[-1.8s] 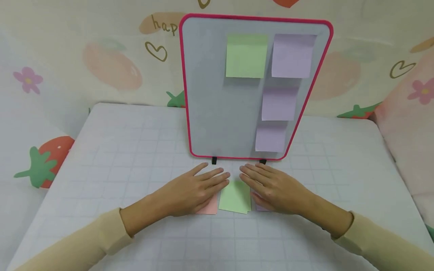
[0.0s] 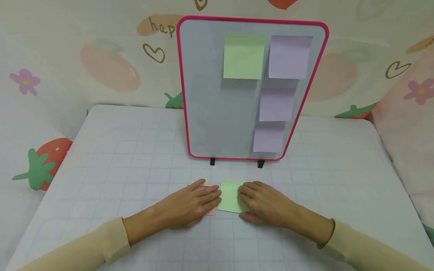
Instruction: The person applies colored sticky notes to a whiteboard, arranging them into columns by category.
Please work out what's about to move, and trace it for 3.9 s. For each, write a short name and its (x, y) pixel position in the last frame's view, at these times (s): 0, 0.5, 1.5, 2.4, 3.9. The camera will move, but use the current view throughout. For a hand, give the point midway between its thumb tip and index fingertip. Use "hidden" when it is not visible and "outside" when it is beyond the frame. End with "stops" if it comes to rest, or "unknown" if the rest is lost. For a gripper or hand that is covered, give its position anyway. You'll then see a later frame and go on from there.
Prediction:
green sticky note: (233, 197) (233, 194) (235, 188) (234, 187) (235, 145)
right hand: (236, 202) (238, 200) (240, 190) (240, 189) (239, 151)

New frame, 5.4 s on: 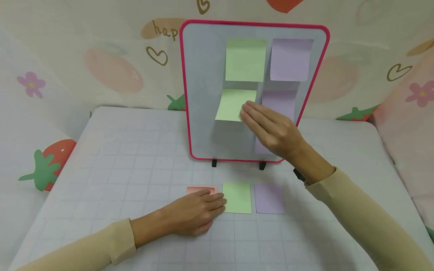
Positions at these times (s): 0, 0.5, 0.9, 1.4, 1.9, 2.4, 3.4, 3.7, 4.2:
left hand: (216, 208) (217, 208) (216, 208) (217, 207) (218, 206) (219, 119) (218, 108) (217, 109) (220, 110)

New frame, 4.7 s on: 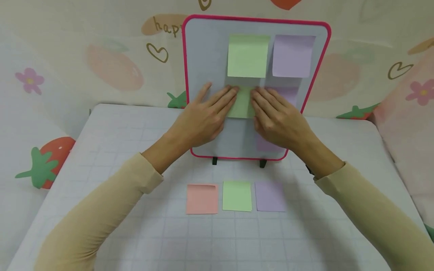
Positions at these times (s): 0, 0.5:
left hand: (226, 109) (216, 111)

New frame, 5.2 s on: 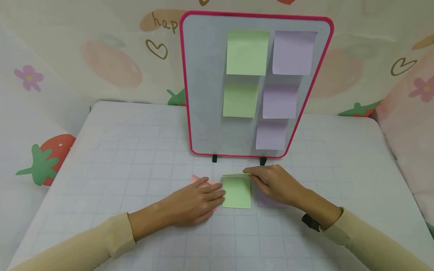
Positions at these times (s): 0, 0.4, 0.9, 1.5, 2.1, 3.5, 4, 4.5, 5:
green sticky note: (237, 175) (235, 155) (235, 138) stops
left hand: (216, 200) (217, 200) (216, 200) (216, 201) (217, 201) (218, 139) (216, 138) (214, 137) (213, 136)
right hand: (243, 173) (243, 153) (241, 140) (242, 138) (243, 138) (242, 138) (230, 145) (234, 140) (249, 140)

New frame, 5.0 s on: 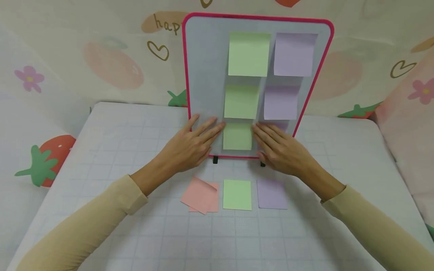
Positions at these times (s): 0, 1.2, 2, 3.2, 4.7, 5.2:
left hand: (214, 138) (199, 169) (190, 182) (184, 190) (178, 199) (182, 206)
right hand: (250, 141) (227, 172) (203, 205) (206, 206) (211, 201) (215, 197)

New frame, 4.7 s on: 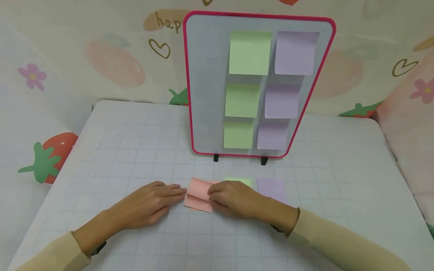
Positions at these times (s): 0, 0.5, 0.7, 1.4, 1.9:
pink sticky note: (203, 190) (205, 190) (205, 189) (205, 186) (205, 180)
left hand: (179, 197) (183, 204) (185, 207) (189, 208) (190, 208)
right hand: (212, 199) (215, 195) (214, 195) (213, 189) (215, 175)

